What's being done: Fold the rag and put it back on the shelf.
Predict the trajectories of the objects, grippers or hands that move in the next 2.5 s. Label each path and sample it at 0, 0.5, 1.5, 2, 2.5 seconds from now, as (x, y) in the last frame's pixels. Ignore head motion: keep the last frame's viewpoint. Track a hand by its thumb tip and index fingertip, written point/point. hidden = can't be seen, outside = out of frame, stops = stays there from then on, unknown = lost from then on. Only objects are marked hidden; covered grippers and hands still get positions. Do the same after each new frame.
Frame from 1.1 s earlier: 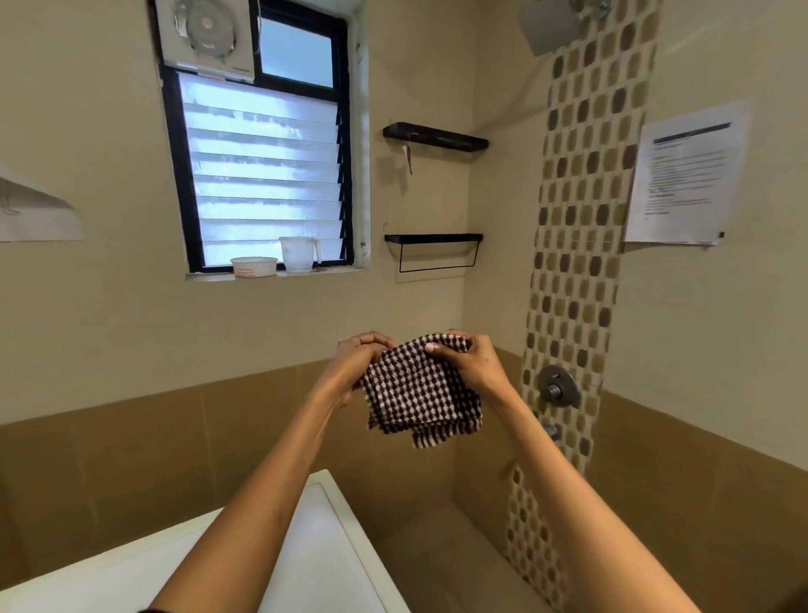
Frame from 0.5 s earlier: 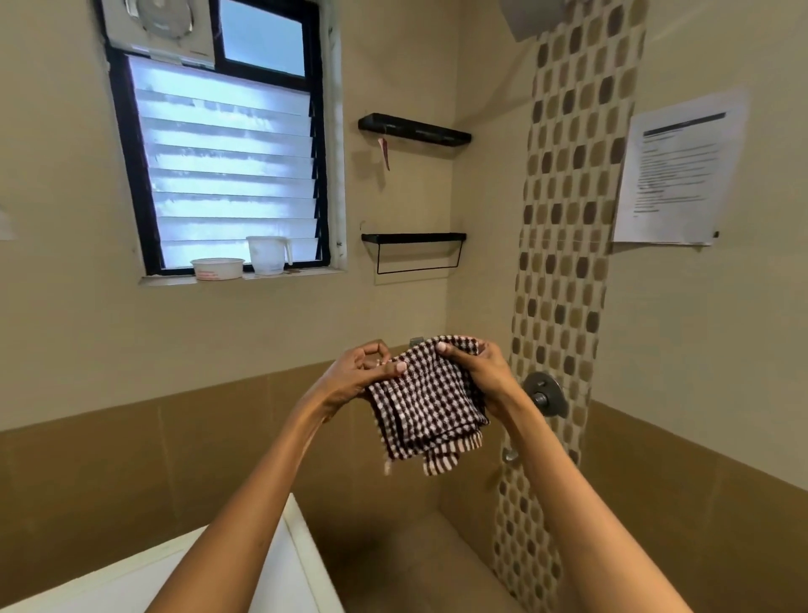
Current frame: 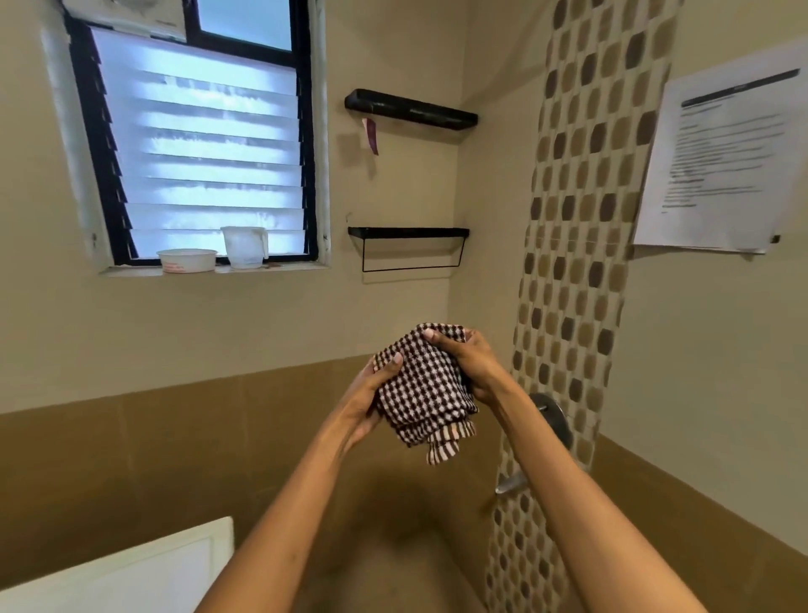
checkered rag: (424, 387) (403, 338) (383, 219) (376, 224) (375, 230)
left hand: (409, 360)/(409, 353) (385, 330)/(387, 330) (368, 205)/(358, 204) (360, 218)/(352, 220) (371, 213)/(366, 212)
right hand: (423, 335)/(422, 340) (410, 300)/(417, 308) (395, 205)/(395, 200) (388, 219)/(389, 220) (384, 224)/(383, 223)

